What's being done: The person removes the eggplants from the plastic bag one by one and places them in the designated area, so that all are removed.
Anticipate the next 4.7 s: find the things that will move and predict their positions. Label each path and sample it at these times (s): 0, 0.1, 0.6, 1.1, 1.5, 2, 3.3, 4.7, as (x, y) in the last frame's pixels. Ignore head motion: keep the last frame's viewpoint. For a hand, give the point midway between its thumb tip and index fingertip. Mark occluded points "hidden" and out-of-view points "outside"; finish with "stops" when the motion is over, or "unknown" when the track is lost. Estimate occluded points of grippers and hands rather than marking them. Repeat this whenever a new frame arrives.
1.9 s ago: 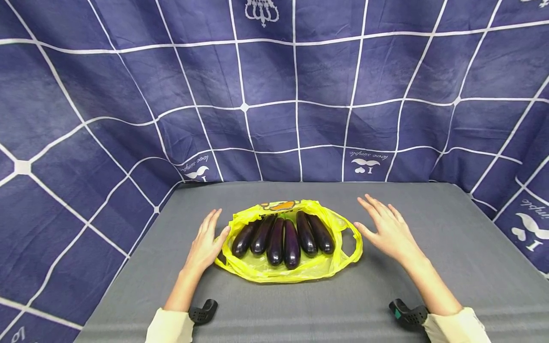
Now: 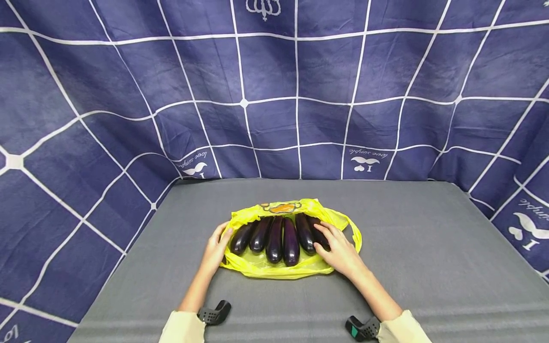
purple eggplant: (317, 232) (319, 233) (318, 234) (318, 235) (320, 234) (321, 233) (331, 231) (358, 214)
right hand: (313, 237) (314, 239) (317, 241) (317, 243) (319, 242) (320, 239) (334, 241) (360, 226)

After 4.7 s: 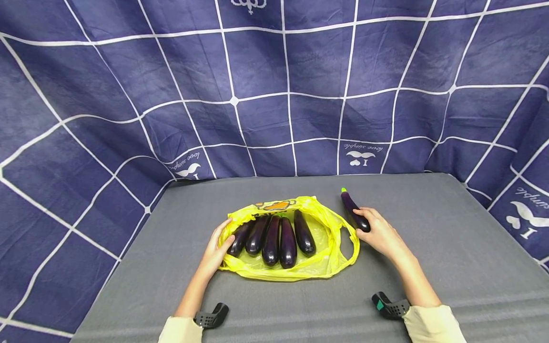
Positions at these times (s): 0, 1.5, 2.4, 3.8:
purple eggplant: (354, 211) (368, 210) (376, 216) (376, 216)
right hand: (357, 222) (354, 224) (333, 221) (299, 249)

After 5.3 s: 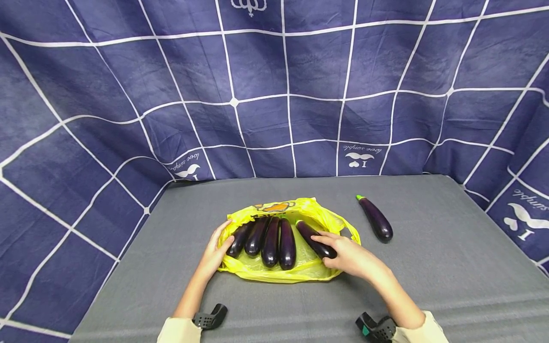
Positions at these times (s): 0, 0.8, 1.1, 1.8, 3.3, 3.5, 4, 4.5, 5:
purple eggplant: (316, 240) (327, 239) (332, 236) (352, 215) (358, 215) (358, 215) (358, 215) (363, 219) (363, 219)
right hand: (317, 250) (335, 251) (344, 249) (363, 228) (357, 232) (357, 232) (359, 233) (346, 225) (321, 230)

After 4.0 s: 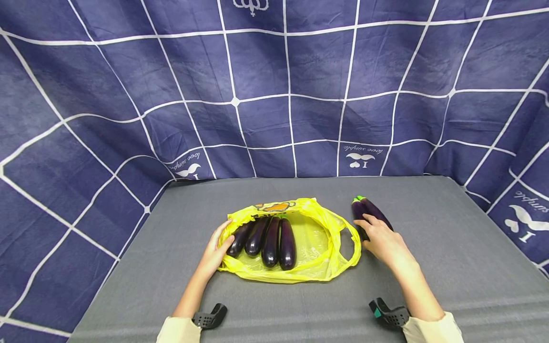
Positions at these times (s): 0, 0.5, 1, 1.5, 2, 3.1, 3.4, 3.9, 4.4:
purple eggplant: (287, 244) (287, 244) (287, 244) (287, 244) (287, 244) (288, 245) (290, 246) (295, 245) (303, 244)
right hand: (360, 234) (346, 226) (321, 230) (300, 242) (284, 254) (281, 266) (285, 265) (294, 260) (303, 258)

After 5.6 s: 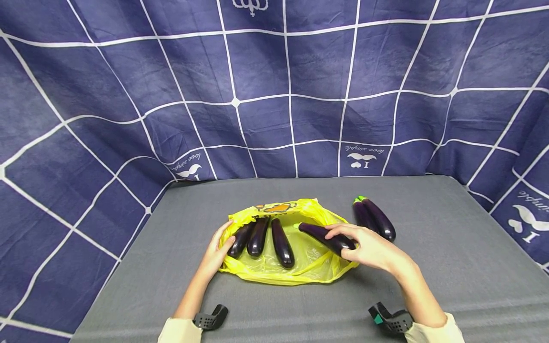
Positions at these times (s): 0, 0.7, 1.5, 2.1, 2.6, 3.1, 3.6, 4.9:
purple eggplant: (327, 238) (346, 221) (377, 201) (390, 206) (393, 211) (392, 215) (392, 216) (395, 219)
right hand: (335, 248) (360, 234) (384, 216) (394, 219) (397, 225) (395, 229) (395, 227) (376, 211)

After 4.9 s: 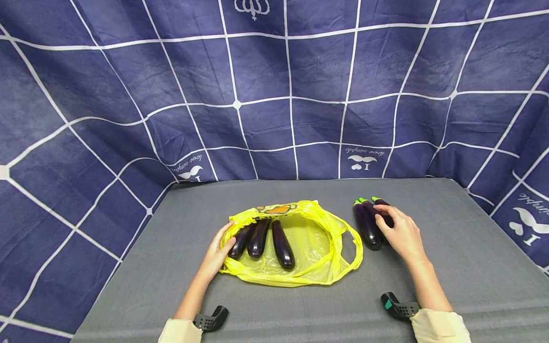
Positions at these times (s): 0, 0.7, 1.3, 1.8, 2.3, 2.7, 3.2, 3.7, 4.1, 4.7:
right hand: (376, 213) (357, 213) (336, 220) (316, 232) (292, 253) (282, 263) (281, 268) (282, 269) (285, 267) (292, 261)

